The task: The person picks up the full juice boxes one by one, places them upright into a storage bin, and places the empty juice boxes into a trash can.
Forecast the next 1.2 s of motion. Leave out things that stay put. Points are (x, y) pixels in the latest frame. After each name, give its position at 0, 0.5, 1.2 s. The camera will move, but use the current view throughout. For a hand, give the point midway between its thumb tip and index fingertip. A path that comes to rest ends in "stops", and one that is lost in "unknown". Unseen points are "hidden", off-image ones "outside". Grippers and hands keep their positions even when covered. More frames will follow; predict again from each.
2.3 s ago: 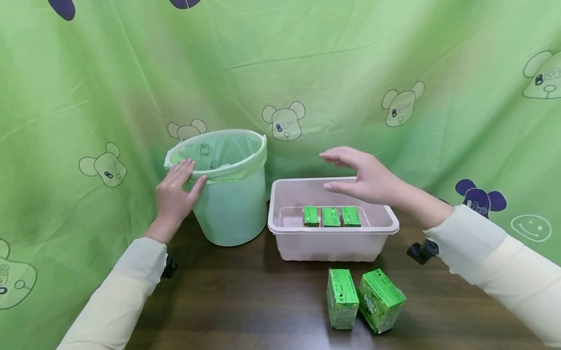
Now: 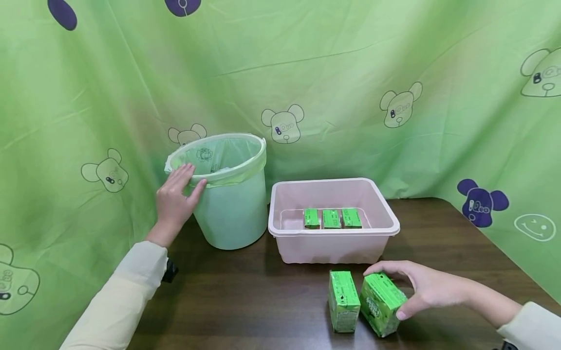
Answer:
green juice box: (382, 304) (386, 288) (363, 222)
right hand: (398, 293) (402, 278) (378, 209)

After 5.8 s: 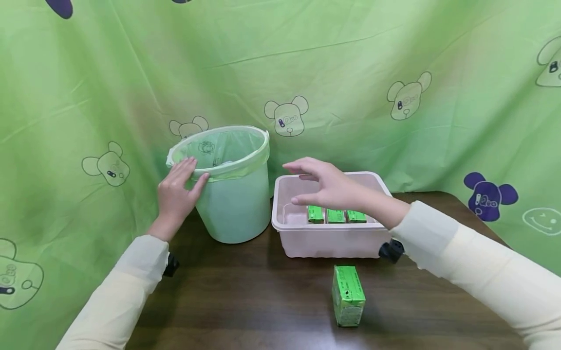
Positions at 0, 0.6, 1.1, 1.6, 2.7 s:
green juice box: (348, 296) (348, 296) (348, 296) (348, 296) (323, 252)
right hand: (303, 184) (342, 234) (357, 279) (356, 288) (336, 240)

